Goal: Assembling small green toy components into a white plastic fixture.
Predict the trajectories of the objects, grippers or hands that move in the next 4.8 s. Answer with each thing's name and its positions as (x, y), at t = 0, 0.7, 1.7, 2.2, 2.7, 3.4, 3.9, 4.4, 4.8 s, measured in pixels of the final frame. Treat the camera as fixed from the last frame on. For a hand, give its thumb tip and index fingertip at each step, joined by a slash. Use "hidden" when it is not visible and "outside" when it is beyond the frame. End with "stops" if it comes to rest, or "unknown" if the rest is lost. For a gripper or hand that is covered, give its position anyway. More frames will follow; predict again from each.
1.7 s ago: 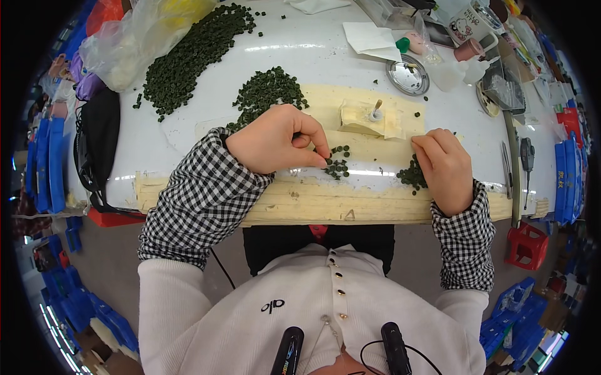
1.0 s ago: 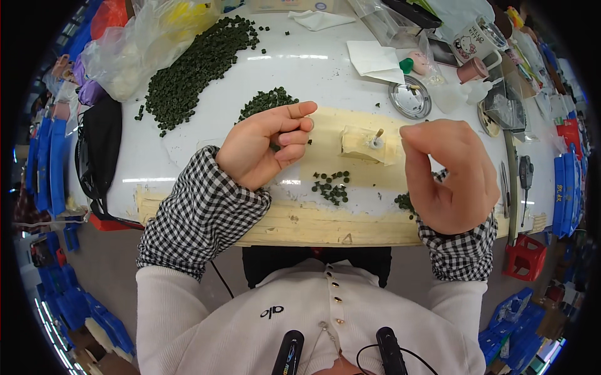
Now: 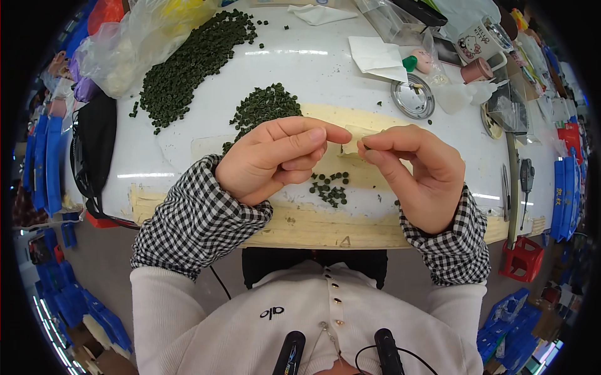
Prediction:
small green toy disc: hidden hidden (339, 157) (336, 152) (335, 142) stops
small green toy wheel: (367, 148) (368, 156) (348, 156) (339, 152) (337, 142) stops
left hand: (316, 129)/(334, 141) (309, 133)/(328, 141) (324, 154)/(342, 154) (319, 146)/(336, 151) (322, 141)/(326, 138) (316, 151)/(322, 134) stops
right hand: (376, 157)/(368, 142) (373, 162)/(365, 145) (361, 160)/(359, 148) (355, 168)/(348, 150) (353, 171)/(340, 149) (354, 171)/(336, 145) stops

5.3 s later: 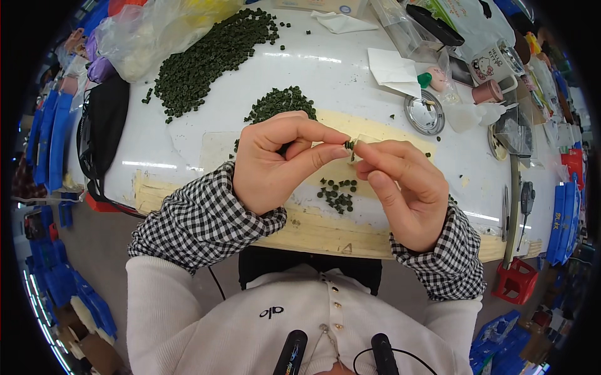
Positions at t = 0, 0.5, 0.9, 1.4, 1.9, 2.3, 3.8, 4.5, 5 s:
wooden-handled glue needle: hidden (388, 148) (396, 168) (390, 169) (397, 148) hidden (391, 146) stops
small green toy disc: (348, 144) (346, 149) (354, 169) (356, 174) (356, 172) (349, 157) (350, 153) hidden hidden
small green toy wheel: (351, 145) (350, 150) (358, 169) (360, 175) (359, 172) (353, 157) (353, 153) hidden hidden
left hand: (334, 156)/(338, 140) (333, 162)/(339, 146) (340, 177)/(349, 161) (342, 183)/(350, 169) (341, 181)/(350, 166) (336, 169)/(343, 153) unknown
right hand: (378, 172)/(367, 144) (396, 150)/(398, 145) (414, 163)/(412, 151) (405, 167)/(396, 157) (407, 145)/(411, 143) (395, 164)/(395, 146) (372, 184)/(357, 153) (417, 194)/(419, 187) (407, 206)/(407, 197)

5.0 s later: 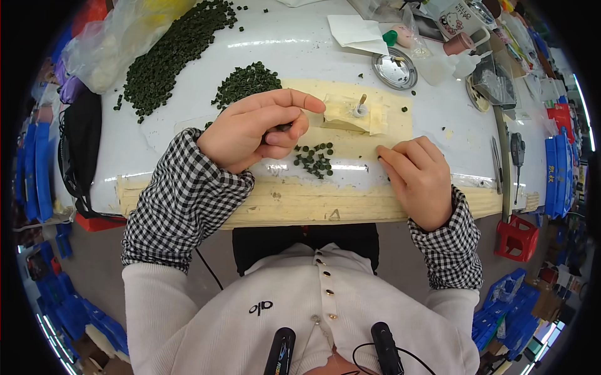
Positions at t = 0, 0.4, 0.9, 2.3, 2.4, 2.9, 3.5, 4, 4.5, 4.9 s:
small green toy wheel: hidden hidden hidden (336, 118) (336, 117) (327, 121) (321, 114) stops
left hand: (300, 106)/(319, 111) (297, 98)/(316, 111) (294, 97)/(302, 115) (302, 119)/(318, 109) (303, 120)/(318, 110) (312, 130)/(310, 121) (307, 123)/(308, 114) (307, 121)/(310, 106) (305, 119)/(309, 107) (300, 124)/(308, 111)
right hand: (392, 164)/(390, 154) (390, 162)/(390, 154) (347, 128)/(343, 113) (346, 123)/(337, 116) (346, 123)/(337, 115) (338, 127)/(331, 120) (343, 127)/(327, 116) (342, 134)/(325, 111) (340, 138)/(323, 109) (340, 142)/(323, 113)

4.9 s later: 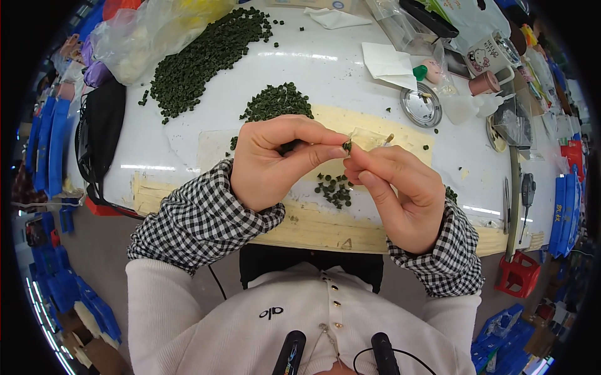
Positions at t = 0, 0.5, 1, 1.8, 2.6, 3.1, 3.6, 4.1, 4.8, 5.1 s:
wooden-handled glue needle: (389, 139) (389, 139) (389, 139) (379, 171) (387, 144) stops
small green toy disc: (346, 146) (345, 150) (345, 145) (356, 176) (354, 166) (347, 150) (347, 155) (347, 151) (347, 156) (347, 158)
small green toy wheel: (348, 146) (347, 151) (349, 146) (360, 176) (357, 167) (350, 151) (349, 155) (350, 151) (350, 155) (349, 158)
left hand: (327, 155)/(337, 144) (327, 159)/(334, 149) (327, 154)/(331, 145) (338, 183)/(346, 173) (335, 175)/(342, 165) (330, 161)/(335, 151) (337, 162)/(343, 148) (334, 160)/(341, 146) (334, 161)/(342, 151) (336, 164)/(343, 155)
right hand: (363, 178)/(352, 149) (365, 180)/(352, 153) (405, 142)/(409, 125) (409, 161)/(399, 154) (398, 140)/(406, 134) (372, 177)/(358, 146) (363, 182)/(350, 152) (369, 183)/(353, 148) (367, 186)/(350, 156) (364, 190)/(350, 163)

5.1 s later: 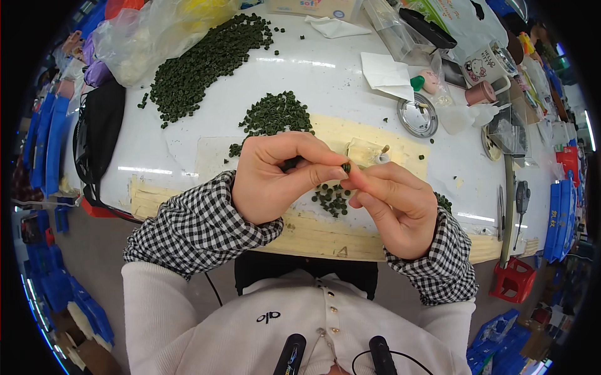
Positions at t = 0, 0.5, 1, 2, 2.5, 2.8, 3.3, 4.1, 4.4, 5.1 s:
small green toy disc: hidden hidden (340, 192) hidden hidden (339, 159) (344, 160) (346, 171) (346, 166) (348, 159)
small green toy wheel: hidden hidden hidden hidden hidden hidden (363, 165) (355, 166) (351, 162) (350, 159)
left hand: (334, 173)/(341, 165) (330, 171)/(335, 161) (330, 195)/(335, 188) (319, 135)/(340, 149) (327, 142)/(342, 156) (328, 149)/(344, 152) (330, 158)/(344, 154) (334, 183)/(334, 166) (333, 179)/(333, 162) (325, 172)/(337, 162)
right hand: (361, 199)/(348, 173) (365, 193)/(354, 167) (414, 208)/(417, 202) (407, 198)/(412, 194) (373, 182)/(365, 163) (371, 178)/(364, 165) (372, 176)/(368, 161) (360, 177)/(356, 166) (363, 179)/(356, 165) (366, 175)/(351, 163)

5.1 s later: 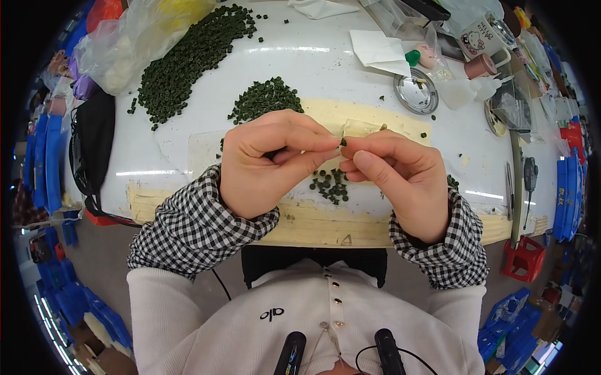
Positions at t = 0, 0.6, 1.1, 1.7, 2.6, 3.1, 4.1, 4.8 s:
wooden-handled glue needle: (383, 128) (383, 128) (383, 128) (383, 128) (383, 128) (383, 128) (384, 160) (371, 163)
small green toy disc: (342, 142) (341, 143) (336, 142) (335, 139) (336, 143) (336, 145) (349, 167) (350, 170)
small green toy wheel: (345, 142) (343, 143) (340, 142) (339, 139) (339, 144) (339, 145) (352, 167) (353, 170)
left hand: (319, 158)/(331, 146) (320, 155)/(330, 148) (323, 153)/(326, 140) (318, 153)/(328, 136) (320, 156)/(326, 141) (323, 157)/(328, 144) (337, 177)/(344, 161) (338, 182)/(345, 166)
right hand: (363, 158)/(346, 146) (360, 158)/(343, 145) (359, 164)/(343, 148) (357, 170)/(341, 142) (359, 174)/(342, 146) (363, 170)/(347, 146) (396, 154)/(399, 144) (390, 152)/(385, 149)

